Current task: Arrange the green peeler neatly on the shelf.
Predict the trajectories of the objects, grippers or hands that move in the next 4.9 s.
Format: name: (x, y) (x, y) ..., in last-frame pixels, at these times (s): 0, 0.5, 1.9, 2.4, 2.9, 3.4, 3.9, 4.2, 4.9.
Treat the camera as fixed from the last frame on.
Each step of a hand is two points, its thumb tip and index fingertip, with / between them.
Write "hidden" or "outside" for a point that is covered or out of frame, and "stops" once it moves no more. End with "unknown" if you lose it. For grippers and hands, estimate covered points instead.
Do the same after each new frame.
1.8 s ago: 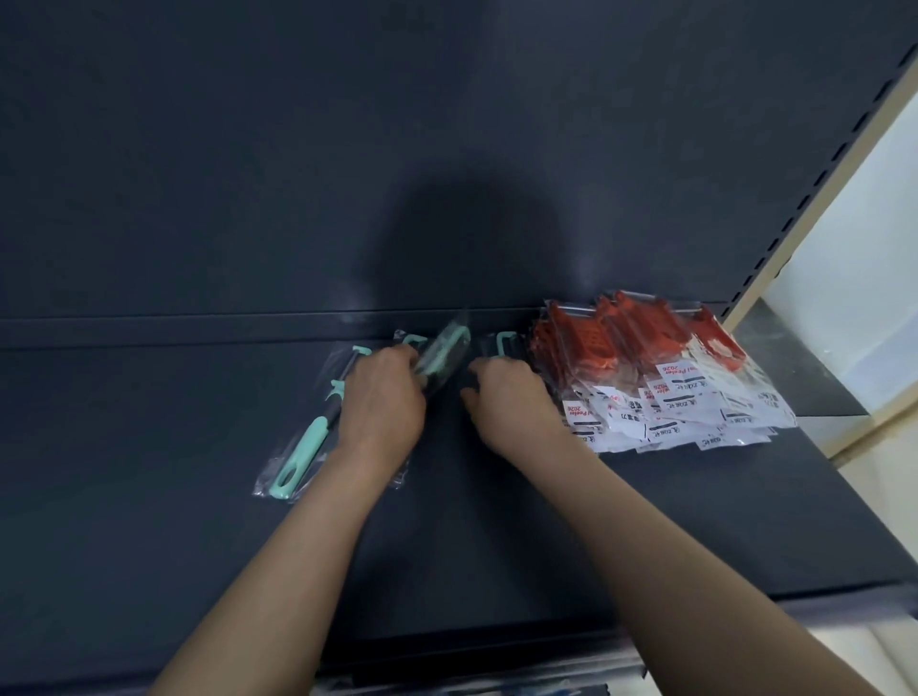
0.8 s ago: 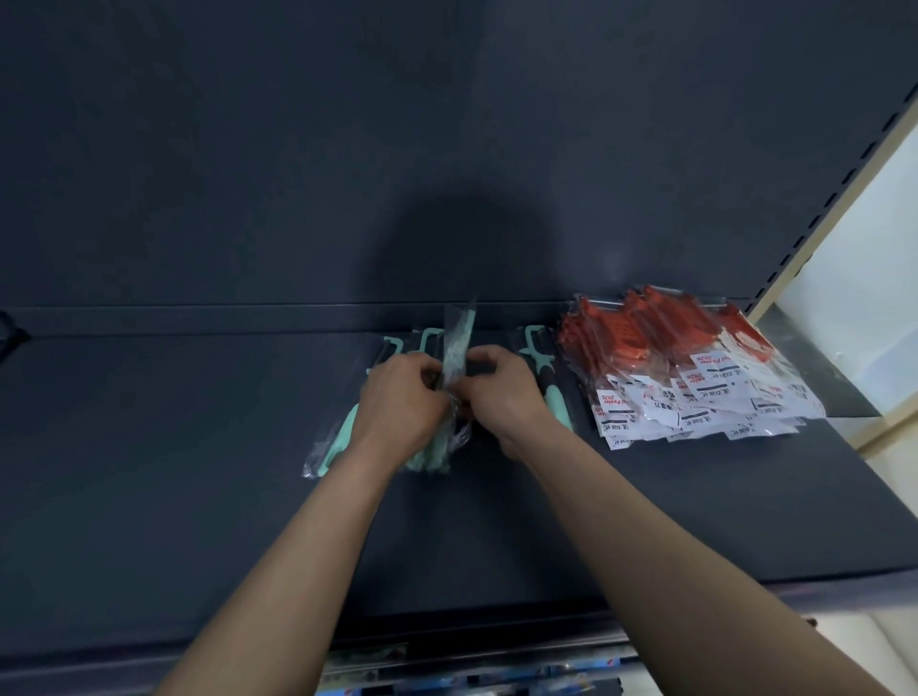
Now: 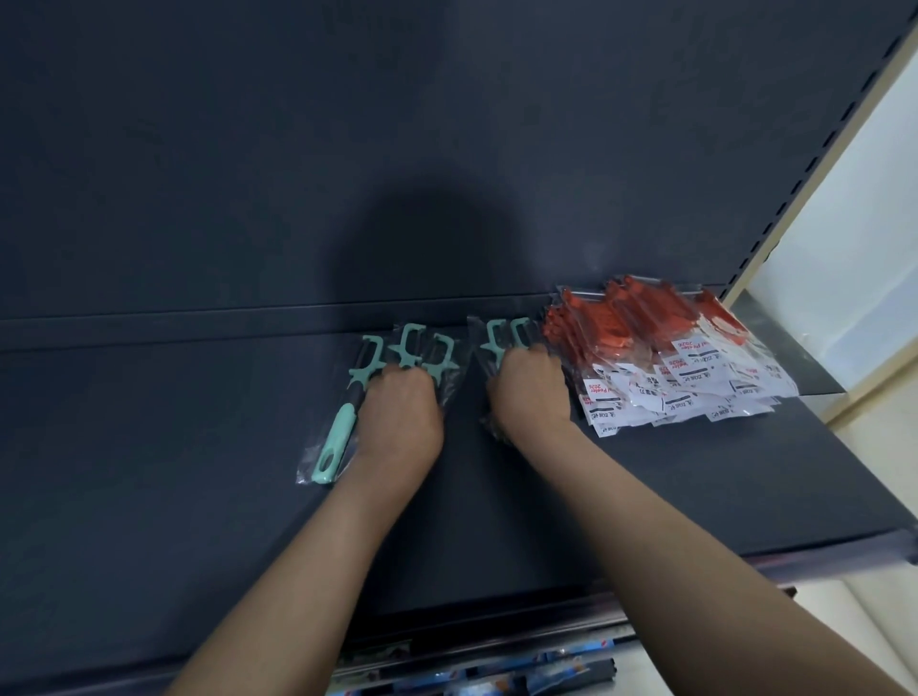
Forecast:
green peeler in clear wrapper: (435, 396) (435, 396) (475, 389) (477, 385) stops
green peeler in clear wrapper: (397, 387) (397, 387) (422, 386) (432, 386) (435, 387) (434, 388) (441, 388) (441, 388) (449, 388)
green peeler in clear wrapper: (349, 406) (349, 406) (349, 406) (349, 406) (339, 398) (373, 384) (413, 391) stops
left hand: (427, 399)/(417, 398) (419, 380)/(426, 390) (434, 388)/(422, 377) (442, 388)/(435, 364) (345, 396)/(330, 390) (376, 393)/(372, 393) (402, 379)/(409, 364) (420, 382)/(412, 376) (465, 395)/(462, 360)
right hand: (509, 373)/(512, 362) (488, 361)/(490, 352) (480, 381)/(490, 373) (468, 385)/(476, 369) (408, 380)/(413, 376) (439, 378)/(448, 373) (472, 386)/(478, 374) (472, 388)/(479, 376) (501, 386)/(508, 367)

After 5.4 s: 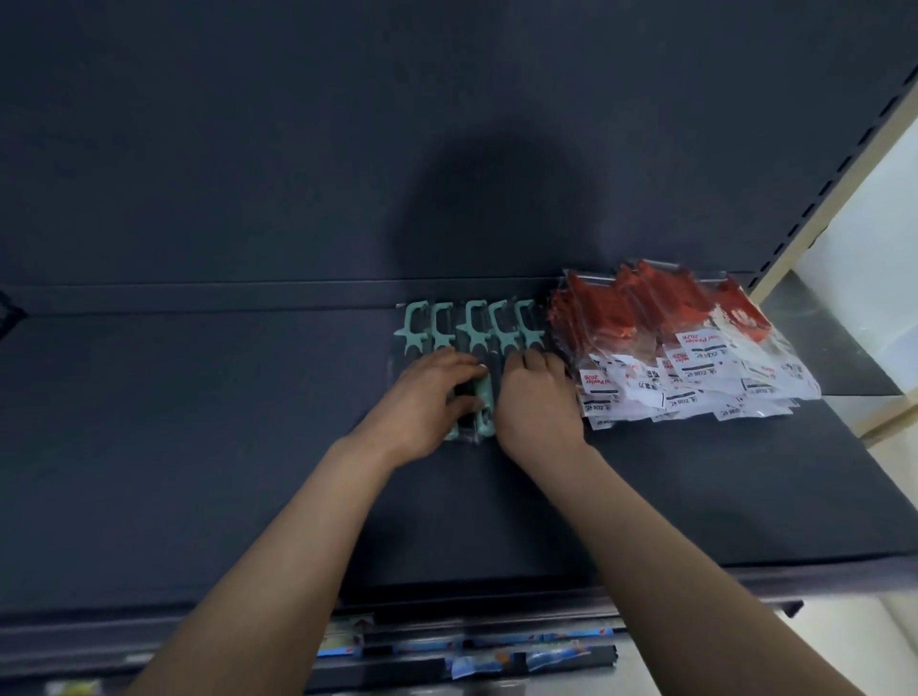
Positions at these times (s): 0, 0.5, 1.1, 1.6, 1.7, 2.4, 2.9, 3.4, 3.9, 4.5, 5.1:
left hand: (479, 393)/(486, 360) (474, 392)/(483, 361) (272, 386)/(289, 336) outside outside outside outside outside outside outside outside
right hand: (514, 388)/(520, 355) (516, 384)/(513, 360) (306, 368)/(334, 340) outside/(23, 353) outside outside outside outside outside outside outside

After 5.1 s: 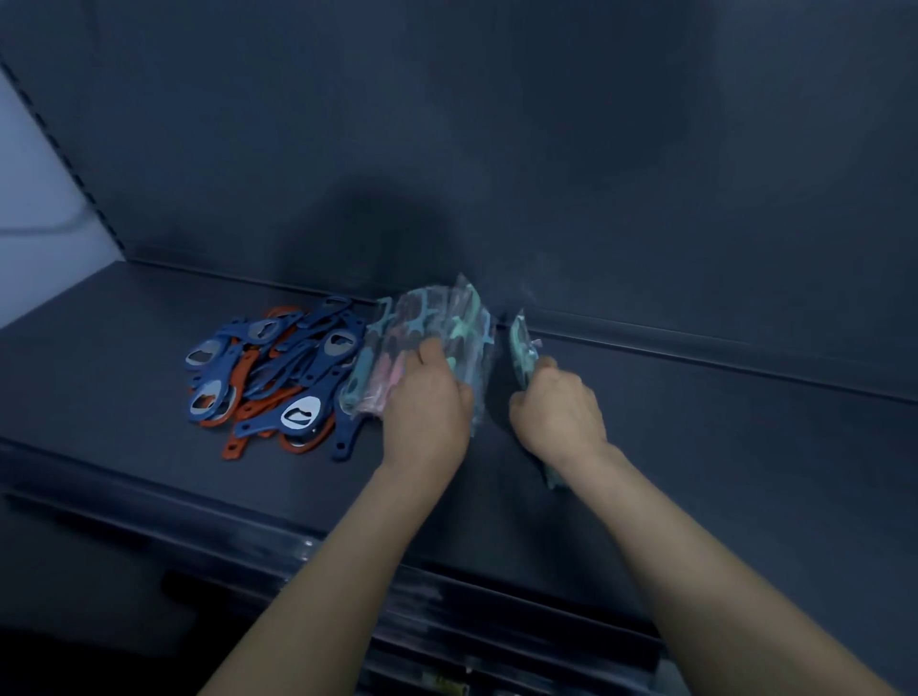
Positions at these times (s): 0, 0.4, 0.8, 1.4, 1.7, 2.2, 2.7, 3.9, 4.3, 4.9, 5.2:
green peeler in clear wrapper: (532, 382) (552, 397) (540, 396) (556, 382) (523, 362) (505, 367) (519, 366) (633, 400) (886, 437) outside outside
green peeler in clear wrapper: (455, 344) (507, 402) (523, 397) (547, 384) (516, 365) (496, 371) (510, 368) (624, 408) (882, 445) outside outside
blue peeler in clear wrapper: (545, 409) (553, 408) (560, 406) (571, 404) hidden hidden hidden (638, 444) outside outside outside
blue peeler in clear wrapper: hidden hidden hidden hidden hidden hidden hidden (487, 375) (762, 404) outside outside
left hand: (449, 372)/(433, 340) (483, 369)/(474, 382) (463, 388)/(410, 342) (475, 371)/(438, 337) (418, 360)/(395, 333) (379, 369)/(342, 357) (403, 355)/(366, 344) (499, 407)/(460, 384) (753, 444)/(729, 414) outside outside
right hand: (529, 390)/(540, 375) (524, 381)/(561, 378) (505, 407)/(554, 366) (539, 391)/(563, 366) (510, 372)/(532, 348) (476, 393)/(527, 349) (507, 396)/(541, 345) (605, 431)/(620, 393) (859, 475)/(866, 416) outside outside

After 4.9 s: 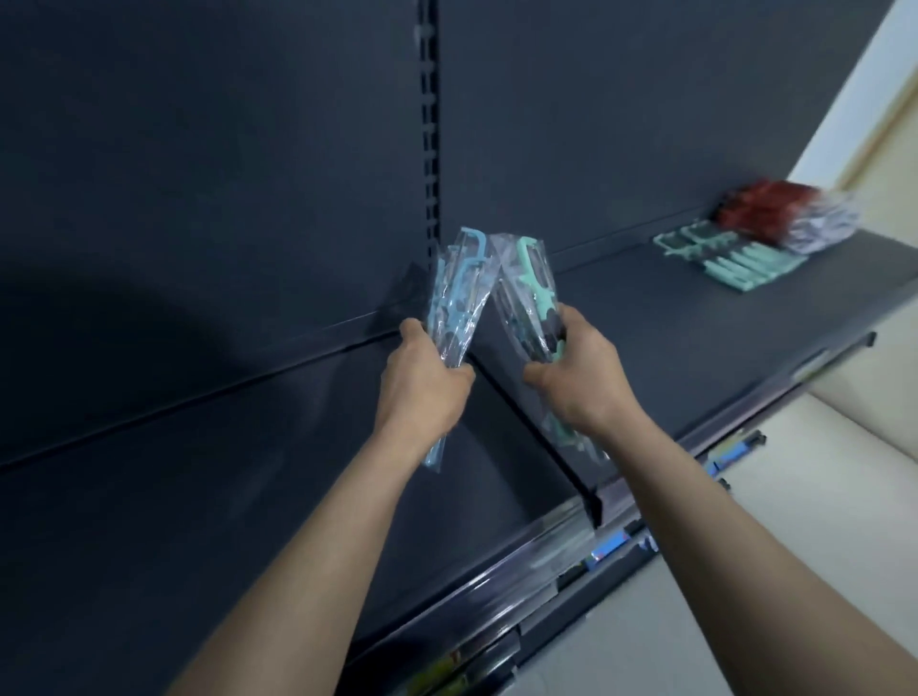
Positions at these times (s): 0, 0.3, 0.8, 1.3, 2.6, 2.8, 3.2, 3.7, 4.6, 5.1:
green peeler in clear wrapper: (546, 330) (638, 312) (728, 289) (653, 298) (691, 262) (693, 261) (681, 270) (698, 264) stops
green peeler in clear wrapper: (535, 334) (626, 316) (722, 293) (651, 299) (669, 302) (669, 302) (661, 306) (691, 260) (684, 272) (680, 272)
blue peeler in clear wrapper: (546, 362) (631, 341) (720, 312) (654, 316) (674, 304) stops
blue peeler in clear wrapper: (453, 327) (555, 306) (651, 300) (601, 308) hidden hidden hidden (623, 324) stops
left hand: (457, 359)/(434, 343) (559, 335)/(536, 320) (660, 325)/(640, 313) (611, 322)/(594, 308) (677, 295)/(655, 291) (677, 297)/(650, 286) (642, 304)/(622, 292) (676, 254)/(658, 246) (670, 265)/(665, 259) (676, 257)/(667, 259)
right hand: (527, 368)/(538, 336) (616, 345)/(626, 318) (713, 317)/(718, 295) (647, 320)/(641, 298) (680, 261)/(677, 256) (687, 266)/(675, 254) (678, 272)/(663, 262) (702, 256)/(689, 249) (696, 257)/(682, 260) (711, 250)/(691, 250)

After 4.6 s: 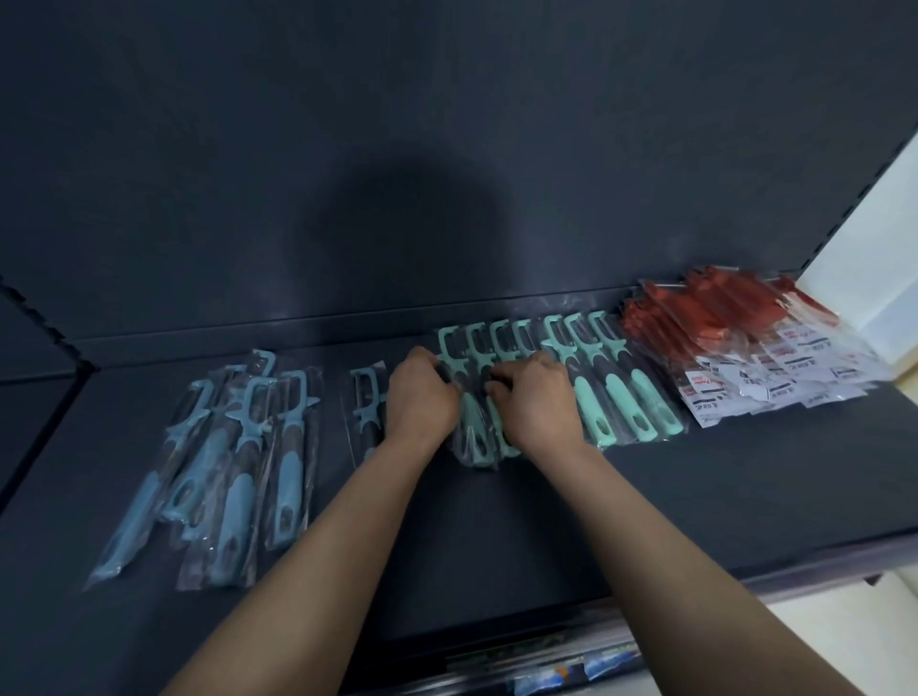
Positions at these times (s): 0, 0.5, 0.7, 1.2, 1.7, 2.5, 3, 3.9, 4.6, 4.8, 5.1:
blue peeler in clear wrapper: (373, 442) (373, 442) (373, 442) (352, 454) (371, 421) (442, 384) (446, 396) stops
blue peeler in clear wrapper: (291, 456) (291, 456) (291, 456) (291, 458) (272, 458) (376, 393) (398, 400) (417, 400) stops
blue peeler in clear wrapper: (241, 478) (241, 478) (241, 478) (241, 478) (241, 478) (241, 478) (241, 478) (241, 478) (210, 490) (200, 493) (216, 485)
blue peeler in clear wrapper: (219, 438) (219, 438) (219, 438) (219, 438) (219, 438) (219, 438) (219, 438) (219, 438) (197, 441) (178, 444) (177, 443)
left hand: (455, 377)/(443, 366) (462, 369)/(463, 365) (427, 366)/(432, 350) (305, 441)/(268, 437) (272, 452)/(250, 465) (370, 392)/(373, 404) (396, 397)/(395, 400) (409, 388)/(410, 367) (202, 434)/(184, 425) (192, 429)/(171, 435) (195, 443)/(176, 442)
right hand: (496, 376)/(492, 371) (520, 373)/(505, 361) (488, 362)/(483, 344) (319, 456)/(350, 422) (362, 415)/(371, 395) (454, 377)/(456, 352) (439, 374)/(437, 370) (456, 381)/(447, 374) (204, 462)/(250, 445) (197, 461)/(239, 439) (197, 468)/(234, 445)

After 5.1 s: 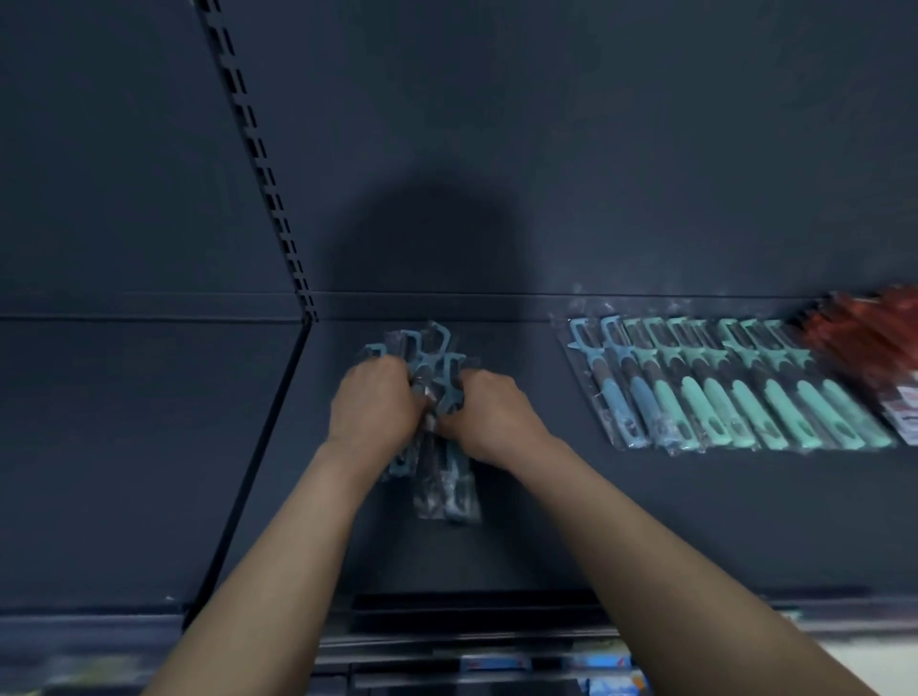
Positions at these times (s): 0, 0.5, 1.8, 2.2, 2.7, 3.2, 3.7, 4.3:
blue peeler in clear wrapper: (450, 431) (523, 400) (576, 380) stops
blue peeler in clear wrapper: (410, 390) (428, 367) (537, 377) (554, 378) (549, 379) (559, 379) (549, 380) (549, 380)
left hand: (427, 391)/(407, 389) (436, 369)/(423, 377) (525, 371)/(521, 354) (552, 370)/(551, 373) (548, 372)/(539, 356) (559, 378)/(551, 364) (483, 355)/(474, 341) (368, 412)/(344, 409)
right hand: (432, 413)/(453, 399) (516, 388)/(531, 368) (610, 368)/(604, 376) (613, 367)/(604, 377) (597, 372)/(577, 378) (602, 369)/(581, 378) (520, 358)/(520, 343) (372, 415)/(399, 389)

